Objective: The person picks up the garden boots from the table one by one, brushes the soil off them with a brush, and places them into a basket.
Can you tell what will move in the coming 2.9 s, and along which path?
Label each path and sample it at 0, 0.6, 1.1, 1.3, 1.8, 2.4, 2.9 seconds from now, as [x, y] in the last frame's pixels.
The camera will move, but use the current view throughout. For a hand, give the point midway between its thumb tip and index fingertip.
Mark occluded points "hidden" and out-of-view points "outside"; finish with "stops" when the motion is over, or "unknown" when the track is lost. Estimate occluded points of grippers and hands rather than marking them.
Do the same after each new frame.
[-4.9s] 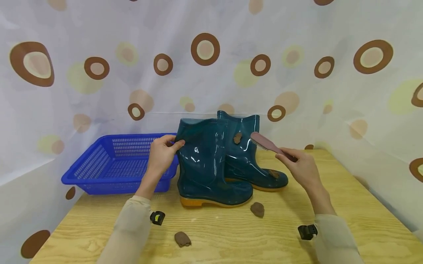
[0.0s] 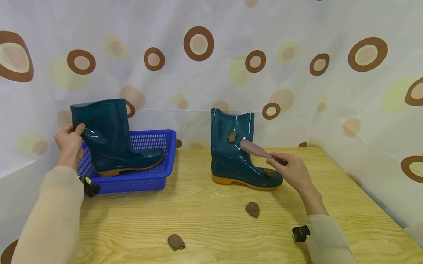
left hand: [93, 123] [95, 122] [95, 123] [97, 125] [107, 122] [132, 120] [157, 119]

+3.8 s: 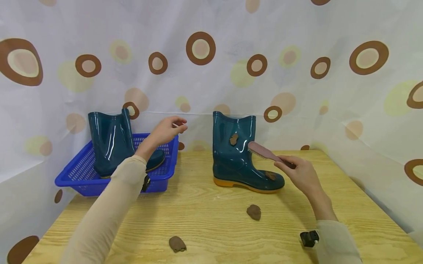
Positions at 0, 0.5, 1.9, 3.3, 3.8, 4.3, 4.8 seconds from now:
teal rubber boot: [239, 159] [239, 159] [239, 159] [239, 158] [235, 159] [229, 159] [222, 160]
brown soil clump: [270, 176] [270, 176] [270, 176] [271, 176] [267, 177] [262, 177] [255, 178]
brown soil clump: [233, 139] [233, 139] [233, 139] [234, 138] [230, 139] [224, 140] [216, 142]
left hand: [193, 125] [208, 130] [221, 137] [220, 141] [216, 141] [210, 143] [202, 145]

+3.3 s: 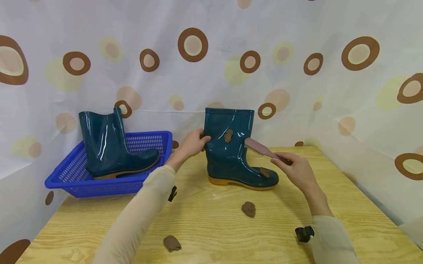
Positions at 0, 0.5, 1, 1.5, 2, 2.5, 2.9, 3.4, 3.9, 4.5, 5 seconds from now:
teal rubber boot: [233, 155] [230, 156] [223, 157] [216, 158] [209, 159] [204, 160] stops
pink brush: [266, 151] [266, 151] [266, 151] [262, 151] [262, 154] [261, 156] [259, 157] [258, 159] [257, 160] [254, 162] [250, 163]
brown soil clump: [265, 172] [261, 173] [256, 174] [249, 175] [243, 175] [239, 176] stops
brown soil clump: [228, 136] [224, 136] [218, 138] [210, 140] [203, 142] [198, 143] stops
left hand: [214, 138] [210, 139] [205, 140] [196, 143] [189, 145] [185, 146] stops
right hand: [275, 156] [275, 156] [274, 156] [271, 156] [270, 159] [269, 160] [268, 161] [266, 162] [265, 163] [262, 164] [259, 166]

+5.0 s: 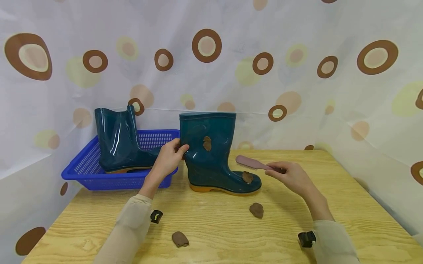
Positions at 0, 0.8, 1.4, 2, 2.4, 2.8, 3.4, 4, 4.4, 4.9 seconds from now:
pink brush: [259, 165] [257, 170] [261, 172] [265, 174] [268, 174] [275, 172] [285, 171] [265, 173] [262, 173] [269, 175]
brown soil clump: [247, 177] [247, 178] [248, 179] [251, 179] [255, 180] [258, 179] [265, 187] stops
right hand: [269, 168] [266, 171] [270, 173] [274, 175] [278, 175] [285, 173] [294, 171] [275, 173] [272, 173] [278, 176]

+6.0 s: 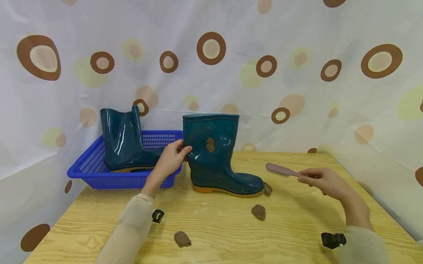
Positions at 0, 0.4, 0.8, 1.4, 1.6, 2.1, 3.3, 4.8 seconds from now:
pink brush: [291, 172] [290, 167] [284, 162] [275, 150] [272, 147] [264, 141] [233, 140] [226, 149]
brown soil clump: [210, 145] [210, 145] [210, 145] [210, 145] [210, 145] [210, 145] [210, 147] [211, 155]
right hand: [300, 174] [299, 170] [294, 165] [284, 155] [281, 152] [274, 146] [246, 143] [239, 152]

